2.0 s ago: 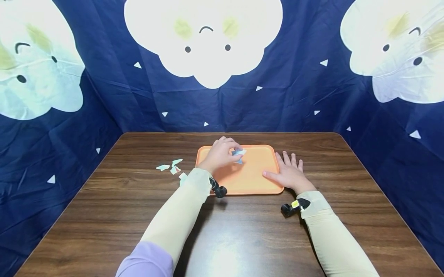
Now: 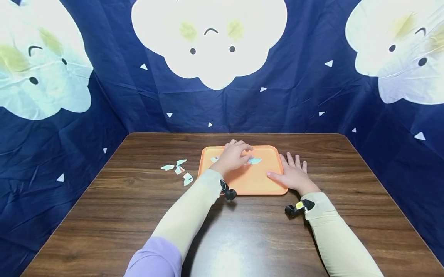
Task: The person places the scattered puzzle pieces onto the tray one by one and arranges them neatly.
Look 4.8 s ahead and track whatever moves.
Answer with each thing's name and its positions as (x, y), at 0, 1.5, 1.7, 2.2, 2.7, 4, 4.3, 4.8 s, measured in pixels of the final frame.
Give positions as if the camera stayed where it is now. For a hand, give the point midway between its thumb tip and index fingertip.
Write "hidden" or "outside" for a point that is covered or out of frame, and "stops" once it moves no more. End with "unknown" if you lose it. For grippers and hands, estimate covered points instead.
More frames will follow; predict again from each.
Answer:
small triangular pale blue puzzle piece: (181, 162) hidden hidden (181, 161) (181, 161) (191, 156) (197, 154) (209, 155)
left hand: (247, 153) (192, 154) (187, 156) (177, 159) (174, 161) (183, 156) (189, 154) (202, 153)

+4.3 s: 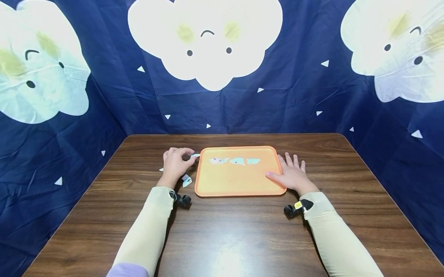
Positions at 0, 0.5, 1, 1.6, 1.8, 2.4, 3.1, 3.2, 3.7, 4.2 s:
small triangular pale blue puzzle piece: (195, 155) (207, 156) (223, 155) (242, 157) (249, 157) (262, 161) (268, 163) stops
left hand: (188, 156) (201, 154) (215, 154) (236, 155) (242, 155) (255, 159) (262, 162) (262, 162) (261, 162) (246, 154)

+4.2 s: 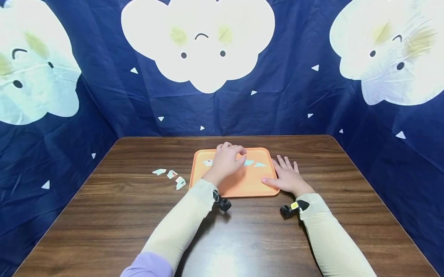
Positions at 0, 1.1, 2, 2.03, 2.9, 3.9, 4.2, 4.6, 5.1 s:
elongated pale blue puzzle piece: (160, 172) (160, 172) (160, 171) (160, 171) (162, 168) (194, 165) (207, 164) (222, 168) (233, 173)
left hand: (240, 156) (181, 161) (153, 171) (153, 171) (155, 167) (188, 164) (200, 164) (217, 167) (229, 171)

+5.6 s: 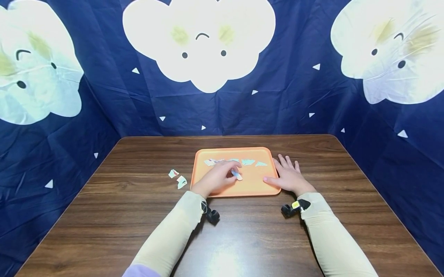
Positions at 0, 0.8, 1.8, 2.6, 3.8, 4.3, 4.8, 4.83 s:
pale blue puzzle piece with red stripe: (173, 173) (173, 173) (173, 173) (170, 174) (187, 174) (204, 175) (215, 176) (216, 176)
left hand: (233, 173) (234, 172) (173, 165) (165, 172) (184, 173) (201, 174) (213, 174) (214, 174)

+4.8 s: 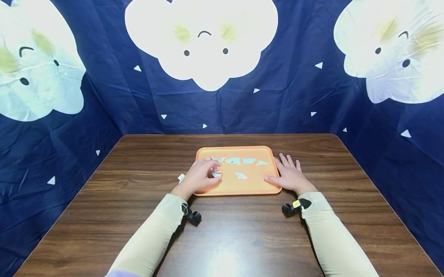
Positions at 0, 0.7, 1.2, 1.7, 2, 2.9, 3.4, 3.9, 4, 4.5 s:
pale blue puzzle piece with red stripe: (217, 175) (227, 175) stops
left hand: (215, 173) (226, 173) (227, 172) (206, 165) (189, 166) (177, 179) (175, 180) (176, 176) (178, 175) unknown

